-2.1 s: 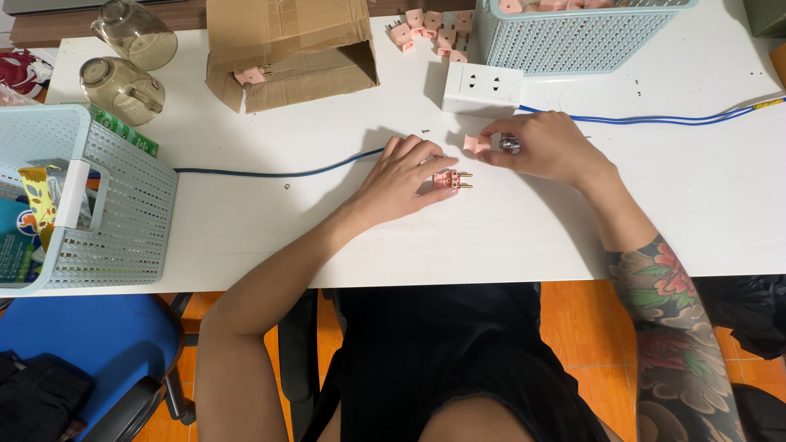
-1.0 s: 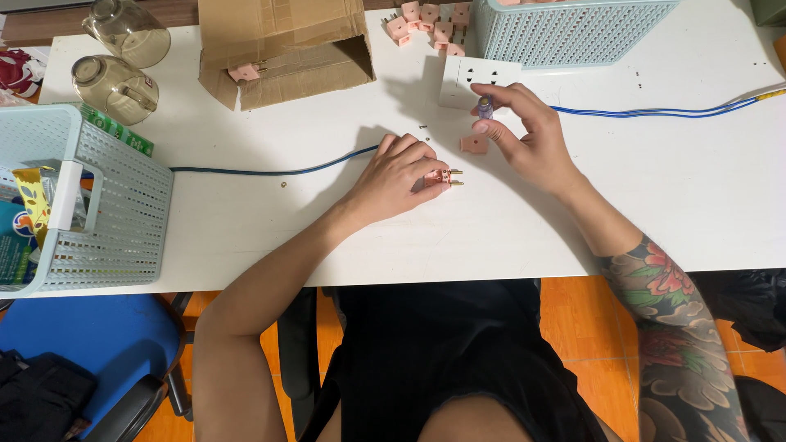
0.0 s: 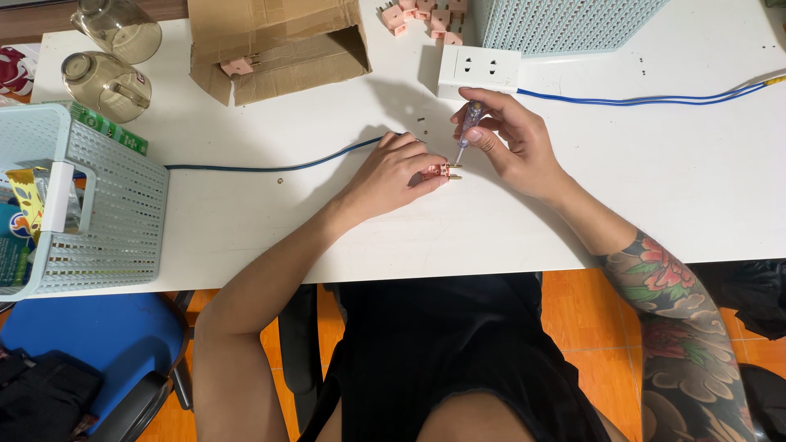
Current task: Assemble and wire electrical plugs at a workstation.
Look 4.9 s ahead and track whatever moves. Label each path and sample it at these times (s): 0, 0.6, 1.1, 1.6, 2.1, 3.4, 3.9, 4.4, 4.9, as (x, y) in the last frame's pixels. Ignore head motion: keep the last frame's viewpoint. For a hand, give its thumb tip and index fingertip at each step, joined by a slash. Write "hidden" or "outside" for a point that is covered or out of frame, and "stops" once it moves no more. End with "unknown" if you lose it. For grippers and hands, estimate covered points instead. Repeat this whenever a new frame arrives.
clear purple tester screwdriver: (468, 128) (467, 129) (466, 131) (464, 133) (464, 133) (463, 134) (462, 137) (459, 139) (457, 145)
left hand: (444, 182)/(443, 165) (443, 181)/(443, 166) (444, 182)/(442, 166) (443, 183)/(442, 167) (443, 182)/(441, 167) (443, 183)/(441, 168) (445, 182)/(435, 176) (448, 182)/(433, 178) (444, 185)/(434, 170)
right hand: (467, 132)/(462, 91) (463, 135)/(459, 95) (460, 137)/(455, 98) (459, 138)/(454, 100) (460, 140)/(454, 101) (458, 141)/(454, 101) (468, 138)/(462, 104) (463, 141)/(456, 114) (458, 146)/(451, 120)

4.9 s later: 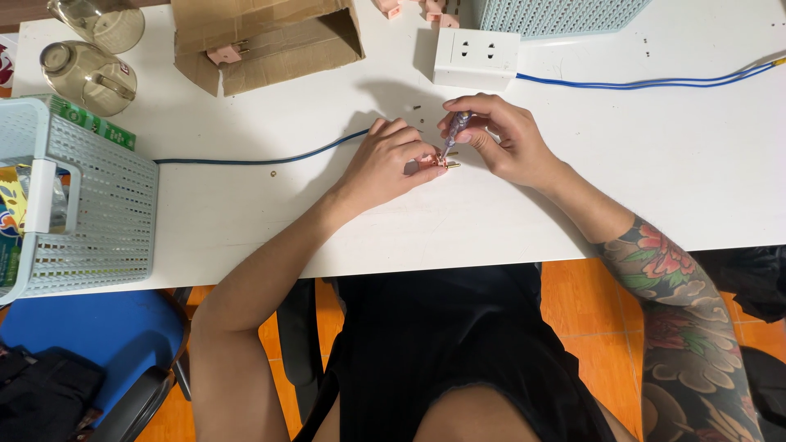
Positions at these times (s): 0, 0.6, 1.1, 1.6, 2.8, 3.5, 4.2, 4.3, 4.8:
left hand: (441, 173)/(431, 158) (444, 169)/(428, 166) (443, 169)/(424, 167) (442, 170)/(421, 168) (442, 161)/(424, 151) (442, 162)/(432, 142) stops
right hand: (455, 133)/(447, 105) (446, 136)/(446, 107) (444, 139)/(443, 119) (450, 137)/(437, 108) (450, 122)/(438, 96) (450, 120)/(440, 88) (441, 132)/(433, 99) (440, 133)/(435, 99) (449, 123)/(440, 86)

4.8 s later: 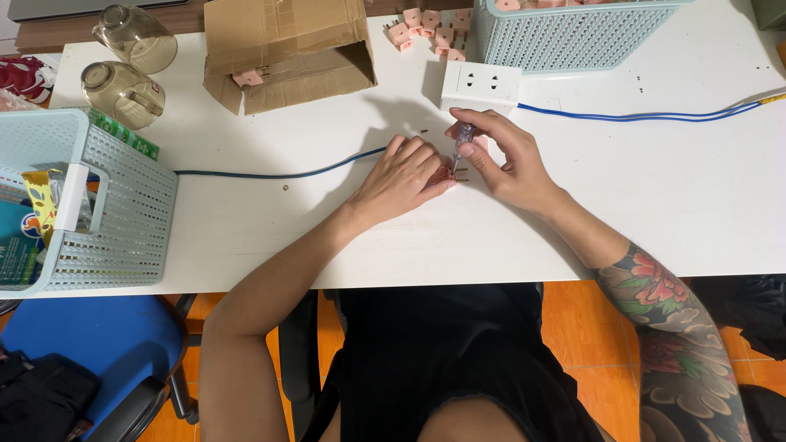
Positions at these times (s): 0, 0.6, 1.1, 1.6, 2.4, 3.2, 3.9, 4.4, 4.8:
clear purple tester screwdriver: (462, 144) (487, 103) (472, 118) (464, 121) stops
left hand: (452, 184)/(444, 165) (427, 146)/(422, 138) (435, 153)/(431, 134) (402, 149)/(397, 147) (419, 159)/(413, 164) (424, 152)/(415, 157) (418, 138)/(416, 145) (434, 180)/(422, 152) (435, 193)/(422, 166)
right hand: (460, 145)/(453, 111) (494, 102)/(508, 94) (487, 126)/(479, 113) (489, 133)/(478, 120) (442, 153)/(443, 145) (443, 152)/(447, 152) (435, 158)/(440, 157) (446, 175)/(453, 163) (448, 176)/(452, 168)

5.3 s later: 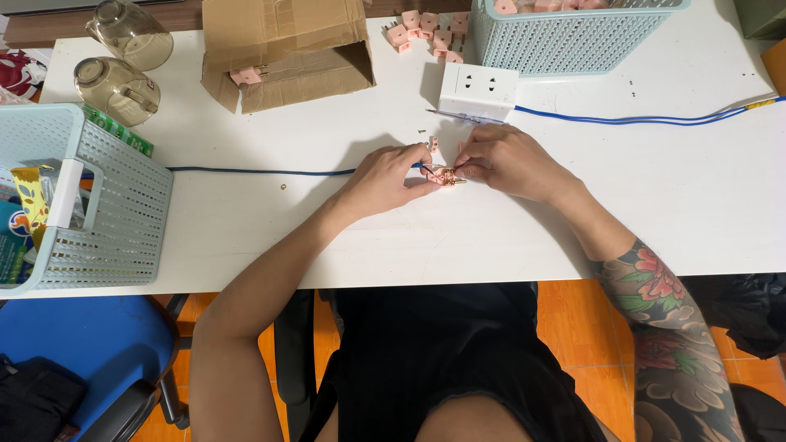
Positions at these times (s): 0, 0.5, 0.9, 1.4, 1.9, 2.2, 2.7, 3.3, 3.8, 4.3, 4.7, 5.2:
brass plug pin: (454, 169) (454, 169) (454, 166) (450, 160) (447, 161) (445, 161) (444, 161) (445, 159) (442, 159) (445, 157) (455, 144) (450, 149)
left hand: (431, 188)/(424, 170) (431, 188)/(424, 170) (431, 189)/(425, 171) (431, 165)/(424, 163) (429, 162)/(423, 164) (431, 160)/(422, 164) (431, 161)/(423, 162) (437, 164)/(426, 160) (431, 159)/(419, 161) (435, 165)/(424, 158) (420, 147)/(414, 161) (425, 150)/(420, 162)
right hand: (457, 174)/(458, 166) (457, 176)/(458, 168) (459, 173)/(458, 165) (454, 169)/(455, 162) (452, 169)/(450, 163) (451, 169)/(448, 162) (446, 168)/(445, 159) (446, 164)/(446, 160) (446, 165)/(443, 158) (442, 161)/(445, 155) (454, 150)/(456, 143) (448, 155)/(451, 147)

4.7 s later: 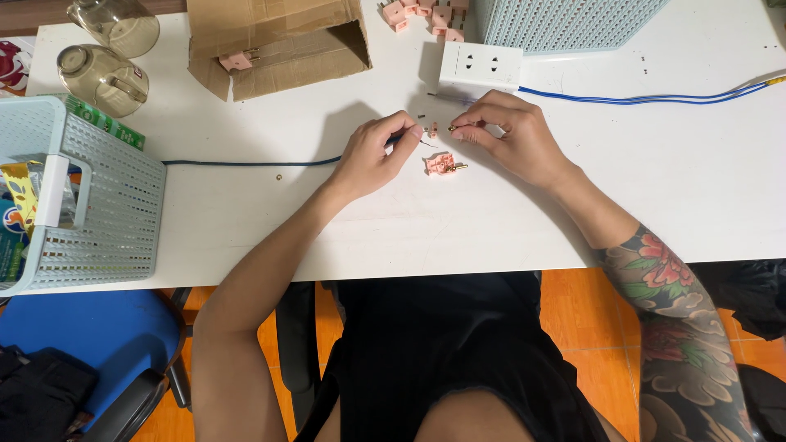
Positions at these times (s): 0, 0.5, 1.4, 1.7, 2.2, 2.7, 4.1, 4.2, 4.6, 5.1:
brass plug pin: (453, 128) (448, 132) (445, 134) (442, 135) (442, 136) (444, 141) (443, 149) stops
left hand: (417, 131)/(411, 146) (422, 134)/(417, 147) (424, 135)/(418, 147) (426, 137)/(419, 149) (442, 174)/(435, 131) (433, 182)/(439, 135) (418, 169)/(436, 144) stops
right hand: (452, 134)/(455, 126) (447, 139)/(450, 131) (445, 140)/(446, 133) (443, 140)/(444, 134) (448, 143)/(449, 135) (448, 149)/(450, 140) (443, 153)/(446, 148) (443, 154)/(445, 148) (439, 158)/(442, 152) (449, 152)/(444, 149)

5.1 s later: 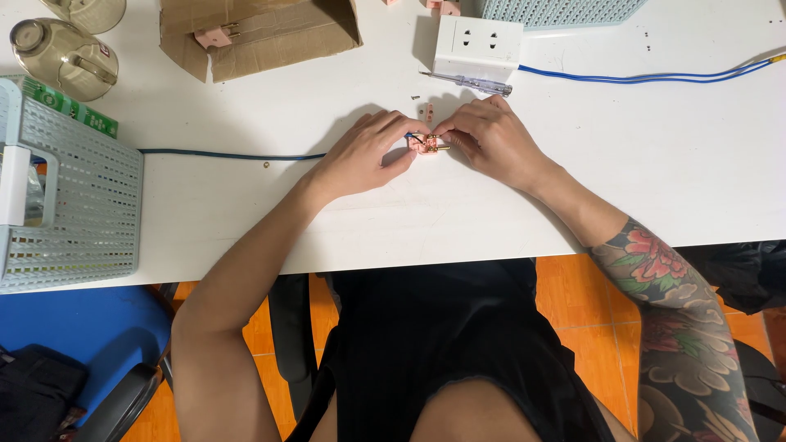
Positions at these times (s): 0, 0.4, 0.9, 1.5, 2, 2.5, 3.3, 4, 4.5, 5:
clear purple tester screwdriver: (467, 81) (467, 81) (467, 81) (467, 81) (467, 81) (473, 89) (429, 104) (422, 106) (395, 121) (406, 121)
left hand: (413, 156)/(429, 131) (414, 156)/(423, 141) stops
right hand: (442, 136)/(437, 133) (443, 138)/(442, 136) (442, 135)/(443, 132) (436, 142)/(440, 136) (467, 113)/(468, 100) (500, 96)/(499, 81) (463, 84)/(452, 54) (453, 98)/(439, 73) (443, 107)/(434, 74) (426, 110)/(427, 80)

